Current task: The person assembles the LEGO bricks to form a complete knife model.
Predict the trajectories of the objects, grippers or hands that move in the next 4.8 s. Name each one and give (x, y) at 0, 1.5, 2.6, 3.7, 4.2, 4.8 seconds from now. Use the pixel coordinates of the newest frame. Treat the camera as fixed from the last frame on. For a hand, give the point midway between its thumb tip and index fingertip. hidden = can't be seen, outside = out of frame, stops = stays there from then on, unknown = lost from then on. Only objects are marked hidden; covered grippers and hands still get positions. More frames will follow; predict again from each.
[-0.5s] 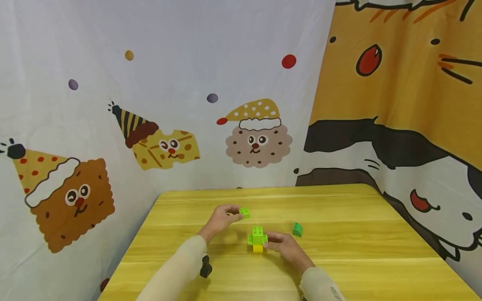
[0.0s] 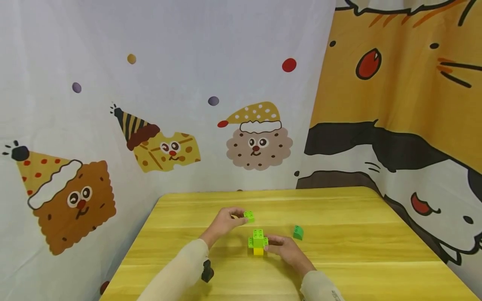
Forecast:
small lime green square brick: (249, 217) (257, 227) stops
left hand: (249, 218) (258, 229) (259, 230) (260, 231) (254, 232) (252, 242)

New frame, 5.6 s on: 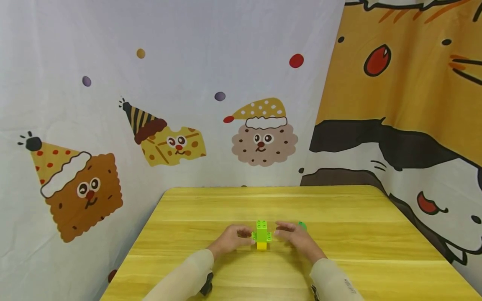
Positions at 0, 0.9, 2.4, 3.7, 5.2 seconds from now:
dark green sloped brick: (303, 227) (301, 228) (274, 210) (261, 219) (261, 220)
right hand: (277, 228) (307, 224) (276, 211) (261, 222) (262, 224)

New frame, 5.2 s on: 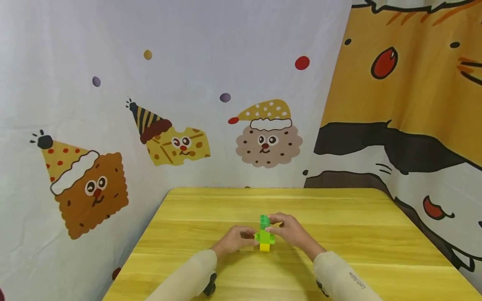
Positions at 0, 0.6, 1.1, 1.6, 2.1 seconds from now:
left hand: (259, 239) (259, 240) (259, 239) (260, 236) (260, 229)

